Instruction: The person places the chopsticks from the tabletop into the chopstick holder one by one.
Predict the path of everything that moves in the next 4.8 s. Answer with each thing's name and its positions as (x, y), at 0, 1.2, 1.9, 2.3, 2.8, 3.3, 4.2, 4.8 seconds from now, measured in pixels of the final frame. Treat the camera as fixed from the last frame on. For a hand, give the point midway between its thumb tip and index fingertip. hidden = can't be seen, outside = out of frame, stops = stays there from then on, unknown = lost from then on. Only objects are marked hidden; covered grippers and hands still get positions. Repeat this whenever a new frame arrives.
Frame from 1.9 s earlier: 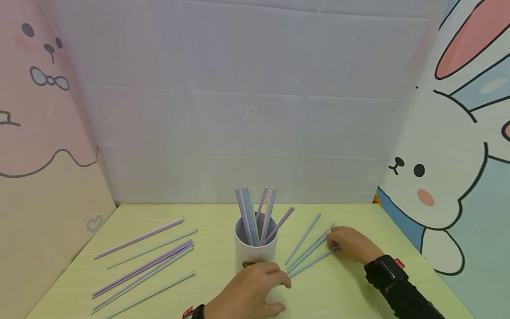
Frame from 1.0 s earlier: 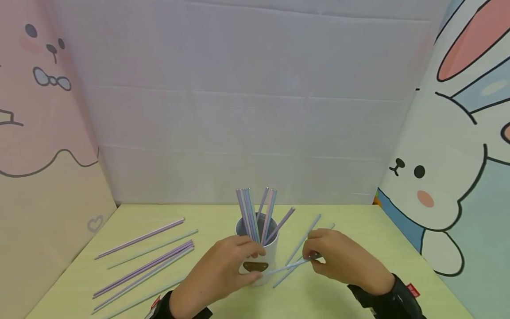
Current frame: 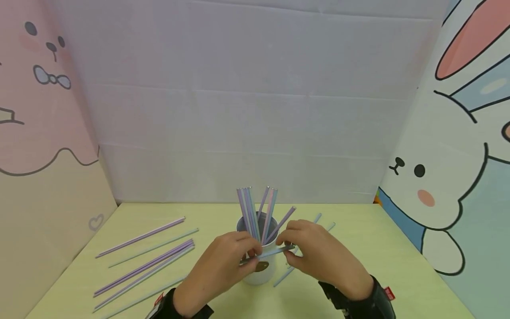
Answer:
blue chopstick: (261, 255) (245, 176) (248, 209) (246, 221) hidden hidden hidden hidden
blue chopstick: (284, 276) (284, 276) (284, 276) (284, 276) (284, 276) (284, 276) (301, 263) (295, 267)
left hand: (257, 258) (243, 171) (247, 199) (242, 202) (252, 219) (265, 248) (285, 292) (281, 283)
right hand: (282, 251) (261, 240) (260, 239) (262, 239) (277, 235) (309, 241) (322, 251) (318, 257)

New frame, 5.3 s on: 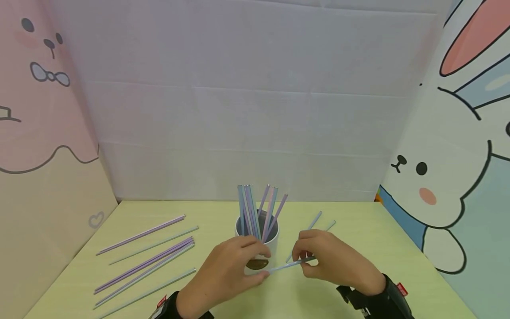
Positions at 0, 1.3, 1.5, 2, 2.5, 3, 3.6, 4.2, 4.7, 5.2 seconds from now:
blue chopstick: (280, 268) (256, 245) (251, 236) (238, 183) (255, 194) (258, 210) (262, 221) hidden hidden hidden
pale green chopstick: (328, 228) (328, 228) (328, 228) (328, 228) (328, 228) (328, 228) (328, 228) (328, 228) (310, 244) (310, 249)
left hand: (268, 267) (250, 249) (249, 238) (238, 182) (254, 186) (257, 200) (255, 214) (264, 258) (277, 294) (277, 297)
right hand: (298, 264) (288, 228) (280, 232) (265, 243) (265, 244) (265, 243) (267, 243) (309, 228) (325, 230) (328, 238)

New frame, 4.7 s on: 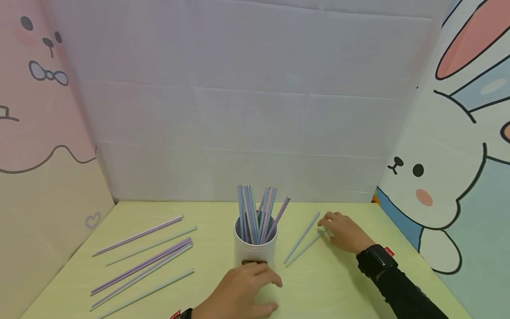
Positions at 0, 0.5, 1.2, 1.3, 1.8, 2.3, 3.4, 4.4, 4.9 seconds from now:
pale green chopstick: (309, 245) (309, 250) (295, 261) (285, 265) (258, 264) (236, 269) (253, 198) (257, 195) (258, 212)
left hand: (277, 295) (277, 298) (268, 283) (265, 278) (255, 268) (253, 267) (242, 201) (255, 192) (251, 196)
right hand: (324, 231) (326, 239) (314, 255) (309, 257) (278, 263) (267, 266) (266, 237) (259, 241) (260, 240)

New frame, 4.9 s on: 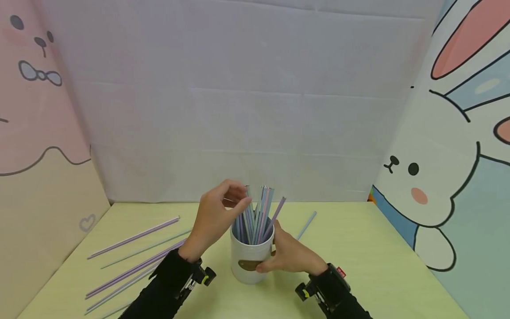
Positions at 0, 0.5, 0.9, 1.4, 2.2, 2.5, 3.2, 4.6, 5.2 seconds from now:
blue chopstick: (300, 236) (300, 236) (300, 236) (298, 240) (298, 253) (290, 261) (248, 264) (226, 203) (247, 182)
left hand: (247, 197) (242, 228) (246, 249) (261, 277) (251, 264) (241, 252) (244, 263) (228, 206) (247, 183)
right hand: (257, 241) (280, 229) (306, 222) (308, 227) (317, 240) (312, 250) (269, 262) (264, 239) (256, 238)

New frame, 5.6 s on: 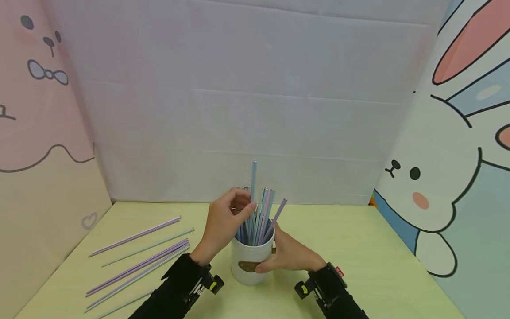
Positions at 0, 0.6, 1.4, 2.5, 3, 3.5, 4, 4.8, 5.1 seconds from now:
blue chopstick: (253, 204) (255, 222) hidden hidden hidden hidden hidden hidden hidden
pale green chopstick: (142, 297) (142, 297) (142, 297) (161, 286) (205, 262) (225, 193) (244, 195) (256, 222) hidden
left hand: (252, 202) (233, 213) (167, 277) (165, 284) (207, 248) (224, 188) (243, 190) (250, 214) (239, 212)
right hand: (256, 239) (256, 240) (270, 275) (263, 278) (258, 242) (269, 233) (258, 242) stops

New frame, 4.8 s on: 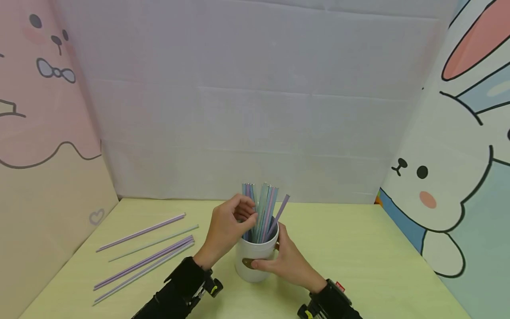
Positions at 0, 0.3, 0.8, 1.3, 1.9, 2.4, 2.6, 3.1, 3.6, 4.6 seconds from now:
pale blue-green chopstick: (146, 273) (146, 273) (146, 273) (146, 273) (159, 266) (154, 275) (166, 269) (191, 235) (213, 224) (256, 204)
left hand: (254, 212) (242, 210) (198, 231) (179, 253) (175, 260) (175, 265) (180, 258) (200, 218) unknown

